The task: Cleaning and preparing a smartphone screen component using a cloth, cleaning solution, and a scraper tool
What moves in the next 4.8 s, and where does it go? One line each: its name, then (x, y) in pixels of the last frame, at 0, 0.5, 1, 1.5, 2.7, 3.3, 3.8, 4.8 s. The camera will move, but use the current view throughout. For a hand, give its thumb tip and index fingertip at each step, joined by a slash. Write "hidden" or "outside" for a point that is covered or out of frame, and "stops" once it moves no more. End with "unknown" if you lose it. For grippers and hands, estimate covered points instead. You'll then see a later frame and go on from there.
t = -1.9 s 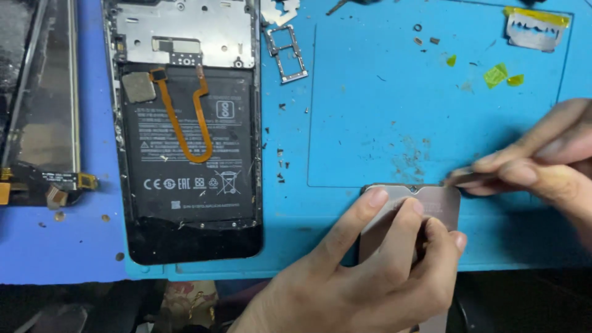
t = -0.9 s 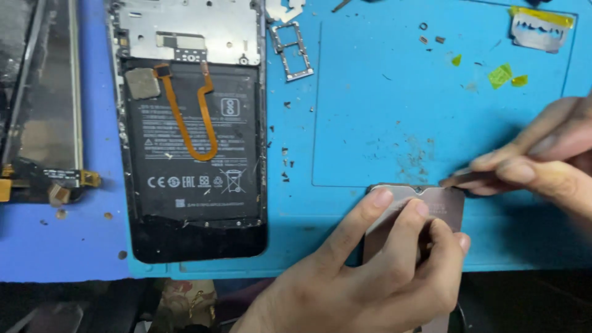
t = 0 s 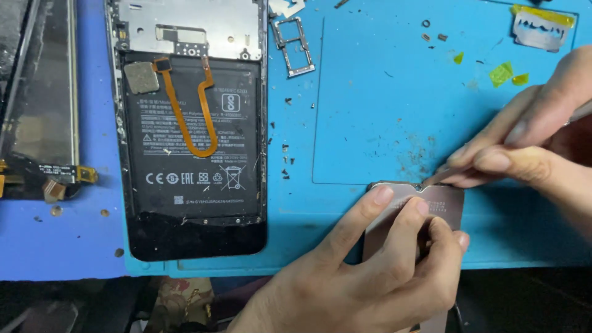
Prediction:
metal scraper tool: (527, 135) (527, 135) (526, 136) (529, 139) (519, 137) (522, 136) (520, 137) (532, 161)
left hand: (472, 245)/(449, 234) (475, 247)/(450, 236) (474, 247)/(449, 237) (473, 247)/(451, 237) (451, 240)/(454, 240) (459, 246)/(456, 241) (453, 242)/(454, 240) (447, 233)/(455, 237)
right hand: (497, 150)/(518, 130) (504, 152)/(527, 131) (492, 151)/(520, 124) (491, 154)/(516, 126) (494, 153)/(513, 130) (493, 151)/(514, 127) (487, 150)/(512, 127) (505, 158)/(479, 159)

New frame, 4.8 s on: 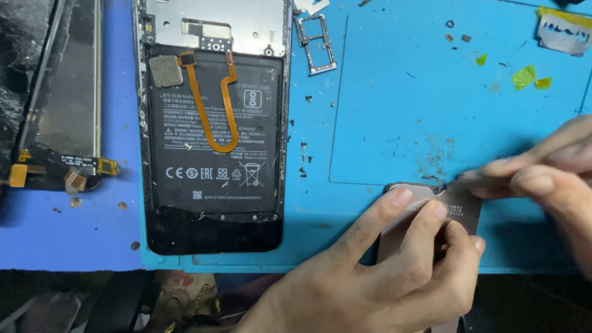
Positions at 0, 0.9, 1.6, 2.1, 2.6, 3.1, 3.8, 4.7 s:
smartphone screen panel with silver back: (424, 275) (428, 284) (428, 286) (426, 285) (421, 285) (423, 286) (423, 288) (431, 292)
metal scraper tool: (550, 166) (563, 181) (558, 181) (563, 178) (556, 172) (556, 172) (559, 174) (567, 177)
left hand: (462, 237)/(471, 242) (470, 277)/(488, 239) (463, 284)/(488, 241) (464, 280)/(485, 240) (458, 279)/(473, 241) (458, 275)/(465, 244) (450, 279)/(469, 243) outside/(451, 281)
right hand: (522, 162)/(494, 162) (501, 173)/(534, 175) (493, 172)/(518, 178) (495, 169)/(535, 166) (490, 168)/(525, 166) (489, 166)/(529, 163) (484, 165)/(528, 162) (494, 161)/(526, 180)

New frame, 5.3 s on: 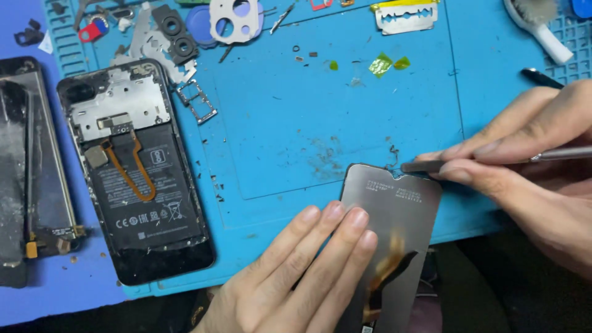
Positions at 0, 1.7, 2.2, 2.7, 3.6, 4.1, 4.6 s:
smartphone screen panel with silver back: (377, 254) (370, 242) (370, 240) (369, 240) (376, 261) (384, 269) (383, 275)
metal scraper tool: (523, 158) hidden hidden (476, 136) (458, 140) (446, 143) (555, 45)
left hand: (351, 272)/(372, 238) (351, 249)/(372, 214) (354, 251)/(372, 213) (347, 254)/(370, 213) (357, 263)/(376, 229) (355, 288)/(383, 232) (352, 291)/(383, 234)

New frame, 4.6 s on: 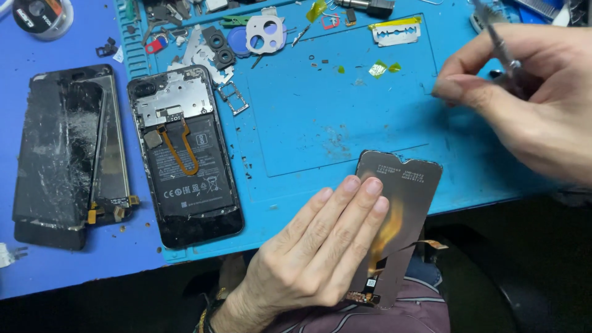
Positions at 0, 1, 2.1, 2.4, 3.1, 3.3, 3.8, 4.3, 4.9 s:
smartphone screen panel with silver back: (385, 228) (390, 234) (386, 181) (381, 178) (366, 155) (363, 160) (350, 174) (351, 168) (352, 169)
metal scraper tool: (502, 54) (457, 135) outside (573, 138) (544, 167) (538, 164) (510, 162) (507, 148) (509, 146)
left hand: (360, 241)/(384, 198) (371, 243)/(389, 203) (459, 239)/(411, 136) (470, 214)/(425, 144) (448, 174)/(408, 118) (447, 170)/(412, 124) (426, 169)/(422, 139) (426, 171)/(426, 135) (425, 165)/(423, 136)
right hand: (438, 76)/(441, 92) (417, 178)/(406, 154) outside/(568, 156) outside/(541, 140) (514, 165)/(515, 153) (515, 168)/(513, 153) (492, 178)/(486, 158) (482, 156)/(479, 142) (477, 148)/(473, 141)

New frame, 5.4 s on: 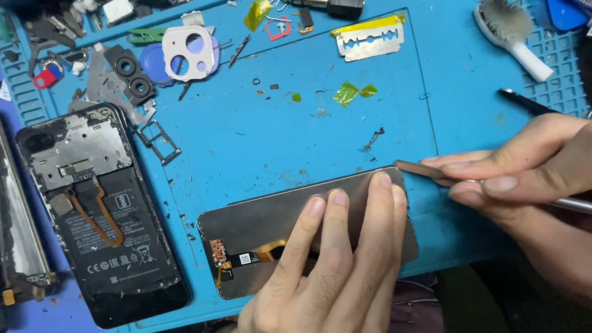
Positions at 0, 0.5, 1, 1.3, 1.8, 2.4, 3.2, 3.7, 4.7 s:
metal scraper tool: (518, 192) (519, 195) (525, 199) (524, 196) (533, 192) (554, 164) (517, 142) (530, 142) (514, 132)
left hand: (403, 222)/(401, 189) (402, 228)/(394, 188) (403, 228)/(399, 187) (403, 229)/(399, 190) (398, 237)/(398, 189) (398, 242)/(401, 196) (382, 215)/(388, 181) (383, 231)/(387, 186) (379, 231)/(379, 188)
right hand: (449, 176)/(450, 182) (450, 176)/(456, 178) (455, 175)/(459, 183) (453, 180)/(456, 180) (468, 173)/(473, 188) (504, 158)/(507, 157) (475, 137)/(469, 147) (495, 140)/(473, 142) (464, 137)/(445, 141)

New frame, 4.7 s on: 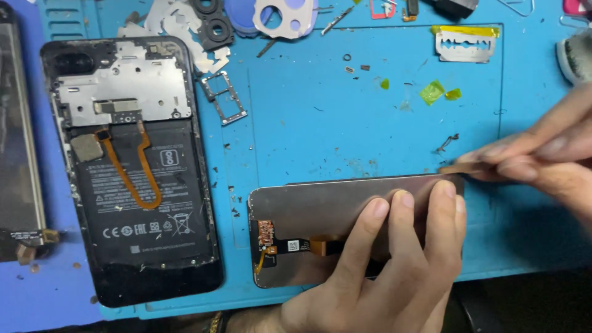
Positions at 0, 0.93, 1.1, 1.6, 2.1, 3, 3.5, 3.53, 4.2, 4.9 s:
smartphone screen panel with silver back: (357, 231) (361, 239) (365, 238) (368, 241) (363, 242) (358, 240) stops
metal scraper tool: (550, 162) (559, 154) (545, 155) (539, 155) outside (561, 170) (566, 163) (564, 159) (527, 164) (535, 167)
left hand: (456, 235)/(457, 192) (466, 238)/(469, 203) (466, 245)/(468, 206) (461, 248)/(467, 212) (462, 235)/(466, 215) (455, 225)/(456, 204) (458, 218)/(451, 203) (456, 217)/(450, 201) (439, 226)/(446, 199) (447, 256)/(452, 222)
right hand: (502, 160)/(478, 160) (488, 154)/(477, 153) (493, 155)/(494, 162) (468, 164)/(445, 167) (538, 152)/(488, 151) (517, 172)/(480, 164) (546, 159)/(497, 157) (524, 160)/(477, 158) (468, 171)/(466, 181) (481, 173)/(451, 170)

